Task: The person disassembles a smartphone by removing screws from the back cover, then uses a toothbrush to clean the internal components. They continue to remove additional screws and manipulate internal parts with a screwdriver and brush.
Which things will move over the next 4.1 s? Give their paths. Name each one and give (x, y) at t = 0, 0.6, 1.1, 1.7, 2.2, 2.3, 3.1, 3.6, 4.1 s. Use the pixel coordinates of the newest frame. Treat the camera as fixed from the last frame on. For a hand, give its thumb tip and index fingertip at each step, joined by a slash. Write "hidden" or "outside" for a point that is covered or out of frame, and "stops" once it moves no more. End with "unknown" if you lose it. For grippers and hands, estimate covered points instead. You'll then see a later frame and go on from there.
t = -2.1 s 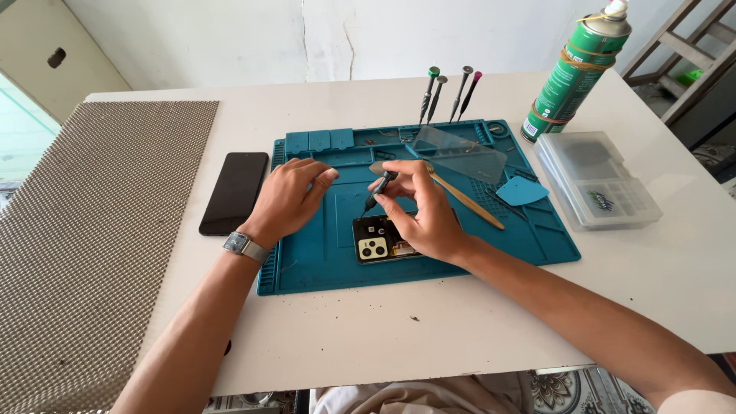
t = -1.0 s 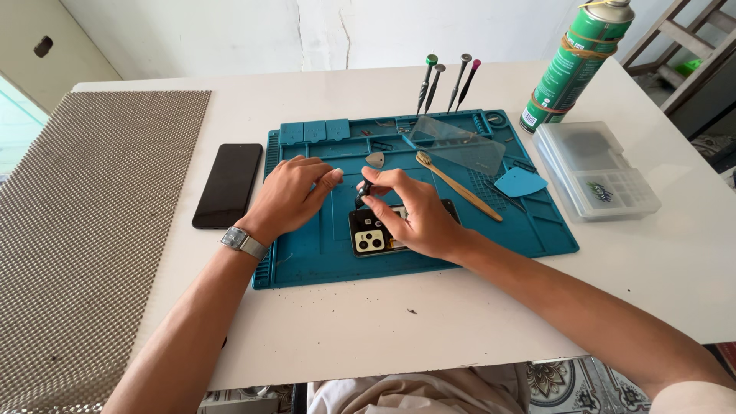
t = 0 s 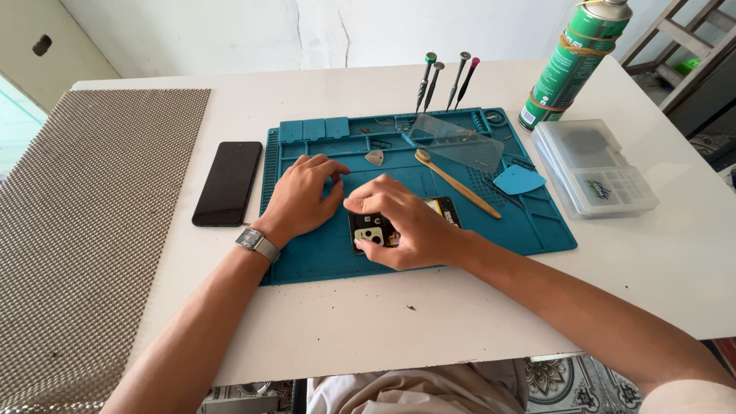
black precision screwdriver: (364, 196) (369, 197) (375, 186) (381, 178) (382, 176) stops
left hand: (339, 184)/(345, 173) (330, 193)/(348, 183) (332, 194)/(350, 181) (347, 194)/(349, 180) (355, 196)/(349, 188) (356, 198)/(347, 190) (354, 196)/(346, 187) (354, 190)/(348, 183) (353, 190)/(348, 184)
right hand: (367, 245)/(354, 212) (377, 206)/(382, 190) (377, 197)/(394, 184) (384, 183)/(398, 173) (385, 179)/(403, 168) stops

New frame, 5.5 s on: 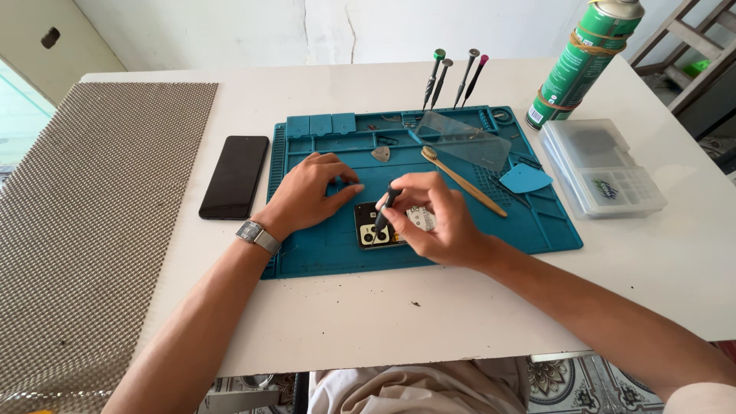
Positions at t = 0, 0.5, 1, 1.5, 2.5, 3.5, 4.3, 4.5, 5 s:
black precision screwdriver: (385, 212) (413, 183) (413, 181) (406, 189) (391, 202) (394, 199) (398, 193) (401, 197) (400, 191)
left hand: (360, 190)/(354, 182) (371, 245)/(372, 216) (373, 248)/(376, 225) stops
right hand: (389, 215)/(397, 187) (414, 183)/(428, 157) (412, 185)/(426, 157) (407, 198)/(416, 173) (395, 219)/(398, 196) (401, 214)/(417, 205) (399, 216)/(414, 199) (395, 220)/(417, 203) (398, 204)/(407, 177)

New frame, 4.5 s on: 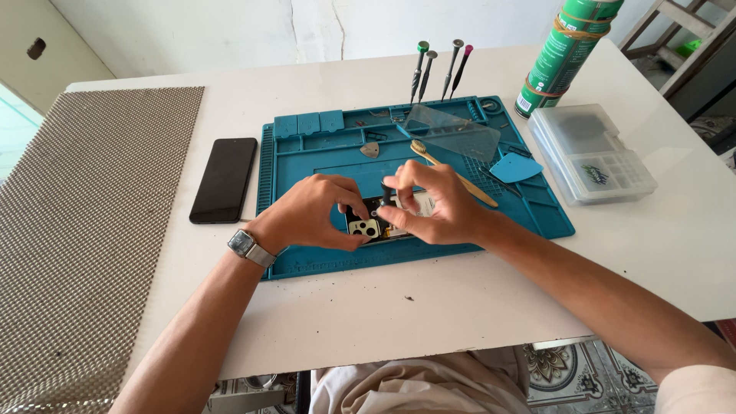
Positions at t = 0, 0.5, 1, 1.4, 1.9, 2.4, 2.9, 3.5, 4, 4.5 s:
black precision screwdriver: (388, 194) (387, 188) (417, 154) (408, 162) (390, 183) (388, 187) (389, 184) (388, 187) hidden hidden
right hand: (383, 217)/(404, 200) (386, 202)/(393, 174) (412, 155)/(427, 133) (406, 164)/(418, 141) (387, 196)/(389, 169) (384, 200)/(390, 170) (385, 198)/(391, 168) (383, 199)/(389, 167) (445, 163)/(442, 167) outside/(467, 382)

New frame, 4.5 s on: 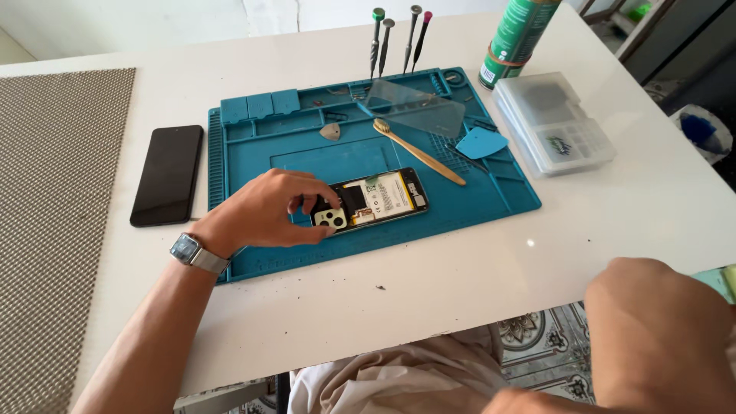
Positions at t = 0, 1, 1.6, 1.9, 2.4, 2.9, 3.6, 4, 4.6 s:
opened smartphone with exposed battery: (368, 202) (368, 202) (368, 202) (368, 202) (378, 185) (383, 168) (382, 174) (360, 187) (340, 201)
black precision screwdriver: hidden (469, 110) (458, 92) (437, 138) (438, 138) (431, 126) (432, 120) (414, 141) (435, 141)
wooden toothbrush: (420, 153) (420, 153) (420, 153) (423, 157) (433, 150) (417, 127) (411, 118) (384, 147) (392, 150)
left hand: (328, 234)/(337, 209) (332, 235)/(338, 209) (333, 247)/(323, 185) (330, 243)/(322, 189) (331, 209)/(335, 136) (348, 191)/(336, 117) (378, 212)/(345, 134) (364, 207)/(331, 123) (298, 142)/(368, 156)
right hand: outside/(444, 390) (480, 70)/(489, 84) (437, 95)/(438, 107) (418, 160)/(438, 149) (429, 152)/(426, 140) (420, 136)/(429, 141) (416, 132)/(423, 137) (393, 144)/(403, 164) (402, 155)/(431, 161)

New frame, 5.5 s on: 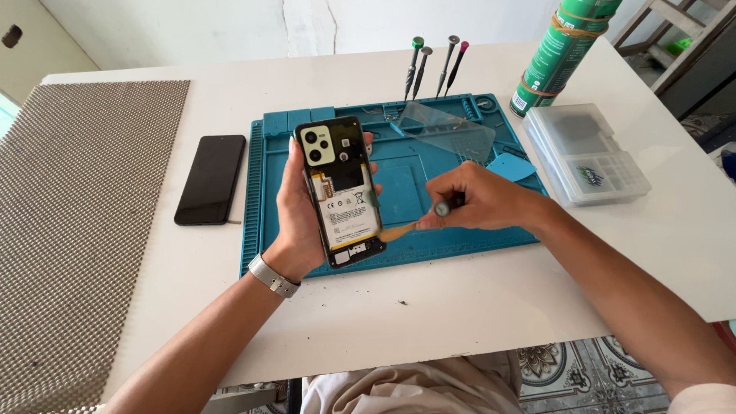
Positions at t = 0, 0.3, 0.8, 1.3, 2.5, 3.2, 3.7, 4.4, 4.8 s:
opened smartphone with exposed battery: (340, 192) (344, 197) (327, 190) (327, 190) (326, 190) (362, 215) (370, 223) (368, 219) (374, 231)
black precision screwdriver: (450, 204) (453, 206) (449, 197) (430, 219) (435, 200) (409, 215) (414, 242) (474, 160) (468, 173)
wooden toothbrush: (412, 227) (417, 234) (407, 220) (388, 234) (393, 205) (366, 207) (372, 246) (424, 152) (418, 157)
left hand: (292, 144)/(366, 139) (299, 146)/(371, 141) (257, 157)/(335, 133) (258, 154)/(343, 137) (258, 154)/(334, 140) (311, 159)/(388, 163) (322, 166)/(398, 174) (317, 162)/(397, 168) (327, 165)/(411, 180)
right hand: (421, 221)/(458, 214) (427, 228)/(463, 216) (418, 218)/(450, 215) (402, 237)/(427, 223) (407, 205)/(424, 201) (388, 210)/(410, 208) (387, 246)/(423, 225) (435, 154)/(466, 161) (428, 161)/(456, 175)

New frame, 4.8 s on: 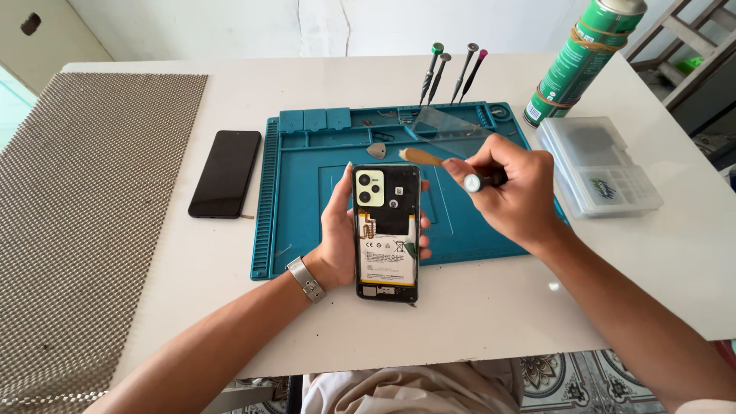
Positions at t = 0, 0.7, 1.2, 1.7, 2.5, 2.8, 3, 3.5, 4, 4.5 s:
opened smartphone with exposed battery: (386, 232) (385, 231) (390, 235) (386, 229) (364, 203) (375, 216) (367, 207) (354, 196) (353, 203) (344, 195)
black precision screwdriver: (485, 179) (457, 198) (457, 191) (472, 185) (435, 222) (415, 226) (412, 238) (409, 251) (411, 248) (422, 250)
wooden toothbrush: (437, 161) (410, 179) (411, 174) (423, 169) (391, 209) (372, 199) (369, 214) (371, 228) (373, 233) (380, 239)
left hand: (344, 165)/(427, 183) (343, 168)/(418, 191) (350, 169)/(422, 195) (345, 165)/(423, 183) (310, 147)/(384, 153) (324, 160)/(401, 168) (312, 155)/(388, 158) (295, 149)/(373, 145) (292, 152)/(374, 150) (269, 147)/(359, 148)
right hand: (446, 165)/(473, 180) (426, 181)/(457, 188) (434, 176)/(466, 184) (443, 173)/(471, 179) (407, 210)/(424, 207) (401, 217)/(409, 208) (394, 228)/(411, 225) (388, 240)/(416, 240) (409, 245)/(414, 234) (414, 244)/(422, 235)

